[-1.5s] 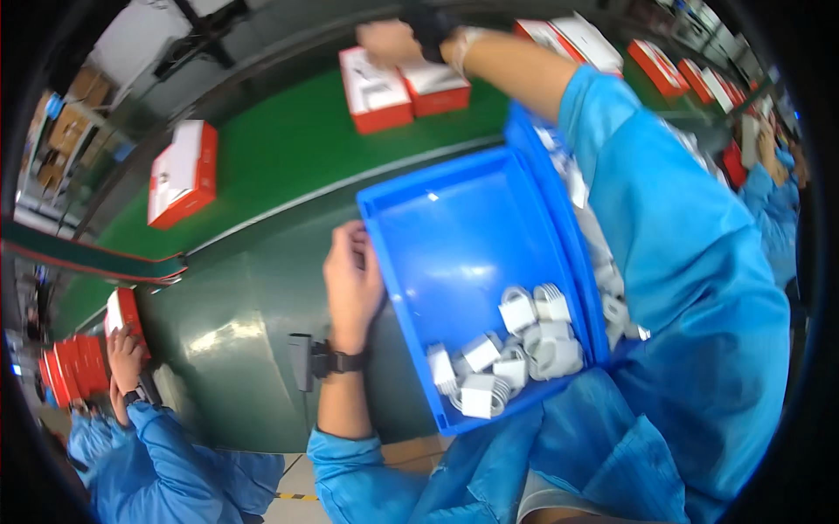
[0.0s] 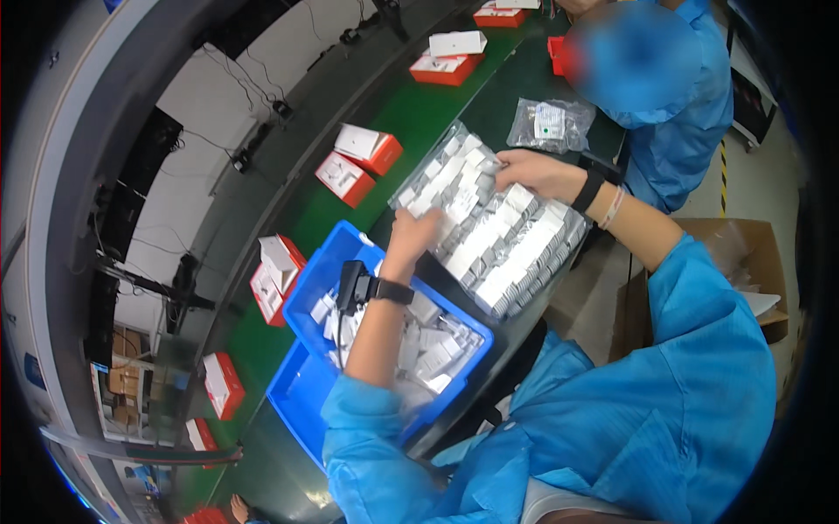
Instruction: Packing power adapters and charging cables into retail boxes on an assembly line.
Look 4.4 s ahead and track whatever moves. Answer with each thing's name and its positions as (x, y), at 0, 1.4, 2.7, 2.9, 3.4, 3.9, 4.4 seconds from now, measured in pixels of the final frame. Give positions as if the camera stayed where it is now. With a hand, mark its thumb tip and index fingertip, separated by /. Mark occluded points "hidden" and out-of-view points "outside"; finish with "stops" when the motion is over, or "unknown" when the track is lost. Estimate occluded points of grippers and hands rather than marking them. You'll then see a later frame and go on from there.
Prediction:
clear plastic bag of coiled white cables: (450, 179) (460, 174) (442, 215) (470, 200) (354, 254) (300, 415) (323, 438)
left hand: (432, 213)/(413, 213) (370, 139)/(384, 138) (443, 235)/(458, 255) (456, 258)/(469, 287) (231, 290)/(258, 272) (394, 392)/(391, 358) (313, 429)/(328, 403)
right hand: (495, 188)/(481, 180) (438, 118)/(430, 118) (449, 186)/(450, 176) (445, 126)/(432, 109) (363, 37)/(324, 56) (185, 393)/(182, 383) (340, 453)/(300, 441)

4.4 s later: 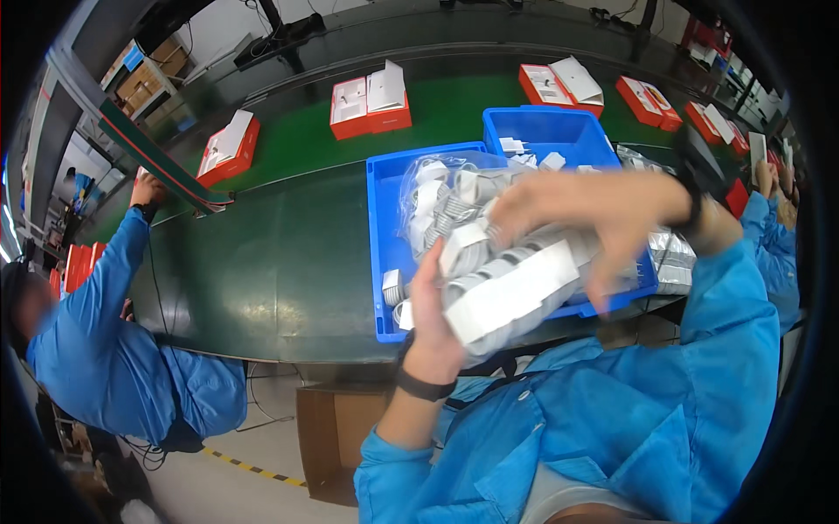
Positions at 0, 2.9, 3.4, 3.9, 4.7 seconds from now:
clear plastic bag of coiled white cables: (488, 255) hidden (655, 166) (713, 414) hidden
left hand: (444, 239)/(497, 225) (391, 133)/(416, 130) (412, 164)/(421, 137) (441, 164)/(456, 139) (433, 177)/(435, 162)

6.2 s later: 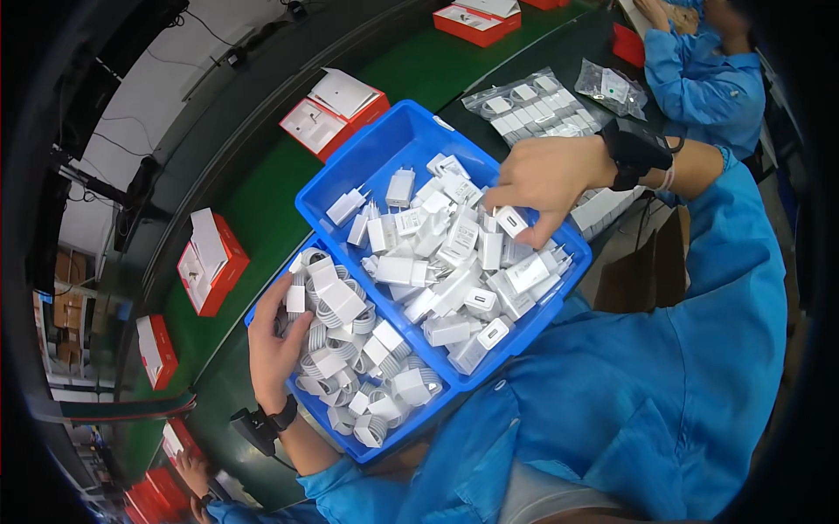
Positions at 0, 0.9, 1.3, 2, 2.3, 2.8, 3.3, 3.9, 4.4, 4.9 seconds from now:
white power adapter: (511, 221) (378, 60) (319, 86) hidden hidden hidden hidden hidden hidden hidden
coiled white charging cable: (296, 299) (282, 298) (290, 298) (268, 275) (283, 230) (358, 84) (392, 83) hidden hidden hidden
white power adapter: (345, 207) (345, 207) (345, 207) (345, 207) (345, 207) (345, 207) (345, 207) (342, 202) (339, 197) (239, 151)
left hand: (307, 319)/(289, 280) (297, 311)/(272, 275) (307, 313)/(277, 279) (296, 296)/(249, 259) (299, 239)/(245, 186) (284, 256)/(248, 231) (295, 306)/(284, 291) (302, 303)/(288, 283) stops
right hand: (527, 238)/(501, 208) (409, 79)/(381, 52) (325, 92)/(321, 76) (319, 95)/(316, 94) (299, 235)/(286, 218) (370, 93)/(353, 80) (409, 83)/(401, 79) (355, 221)/(352, 214) (360, 206)/(347, 189) (242, 150)/(228, 144)

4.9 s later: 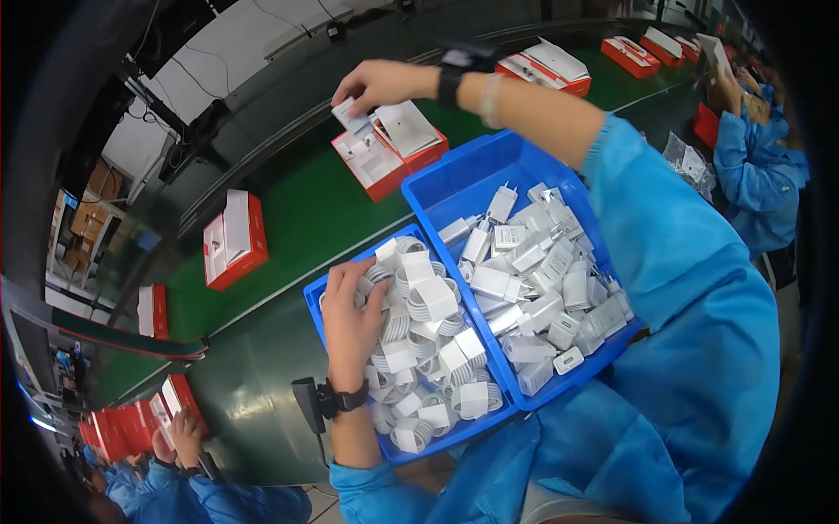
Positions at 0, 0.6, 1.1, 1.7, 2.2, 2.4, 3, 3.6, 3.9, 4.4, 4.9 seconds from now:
white power adapter: (350, 115) (365, 131) hidden hidden hidden hidden hidden hidden hidden hidden hidden
coiled white charging cable: (372, 279) (378, 283) (358, 243) (425, 138) (434, 140) hidden hidden hidden hidden hidden hidden
left hand: (382, 287)/(373, 265) (384, 294)/(373, 272) (349, 238)/(341, 225) (390, 265)/(378, 250) (387, 267)/(379, 254) (380, 266)/(376, 254) (290, 317)/(288, 306) (365, 274)/(359, 262) (376, 274)/(371, 260) (368, 272)/(365, 256) (360, 279)/(360, 265)
right hand: (354, 115)/(339, 105) (368, 136)/(356, 131) (384, 238)/(360, 228) (432, 140)/(428, 131) (439, 137)/(441, 133) (484, 177)/(479, 177) unknown

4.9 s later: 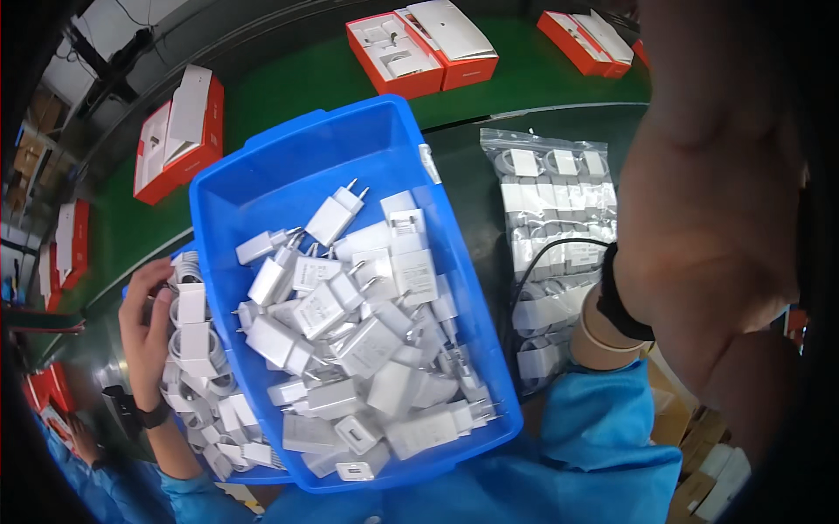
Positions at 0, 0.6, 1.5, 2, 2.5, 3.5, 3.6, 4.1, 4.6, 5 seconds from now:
white power adapter: (409, 236) (411, 252) (413, 264) (411, 161) (189, 24) (277, 73) hidden hidden hidden hidden
left hand: (165, 295)/(168, 276) (175, 286)/(179, 264) (187, 290)/(187, 270) (190, 290)/(188, 270) (192, 291)/(188, 271) (196, 295)/(192, 273) stops

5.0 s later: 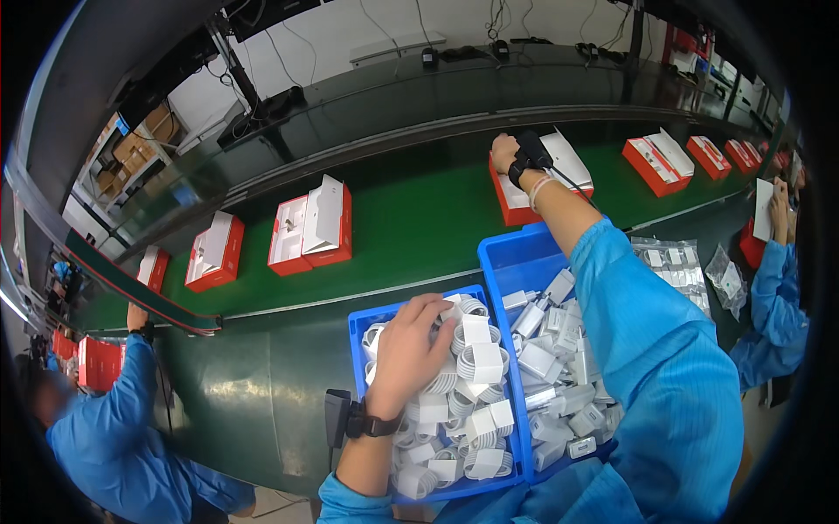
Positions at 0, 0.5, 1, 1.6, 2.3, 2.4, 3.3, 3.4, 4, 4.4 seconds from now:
white power adapter: hidden hidden (529, 153) (532, 140) (550, 151) (551, 151) hidden hidden hidden hidden
coiled white charging cable: hidden hidden hidden hidden hidden hidden (442, 308) (435, 309) (420, 314) (528, 237)
left hand: (452, 324)/(449, 306) (449, 325)/(445, 309) (447, 327)/(444, 310) (443, 327)/(441, 311) (441, 327)/(439, 310) (439, 327)/(436, 311) (434, 325)/(438, 300) (428, 322)/(433, 298) (412, 316)/(416, 298) (411, 322)/(414, 305)
right hand: (499, 156)/(505, 141) (513, 167)/(520, 157) (529, 157)/(532, 143) (529, 152)/(535, 134) (548, 158)/(551, 144) (550, 160)/(551, 147) (553, 324)/(538, 313) (521, 324)/(506, 312) (461, 341)/(448, 332) (531, 241)/(525, 219)

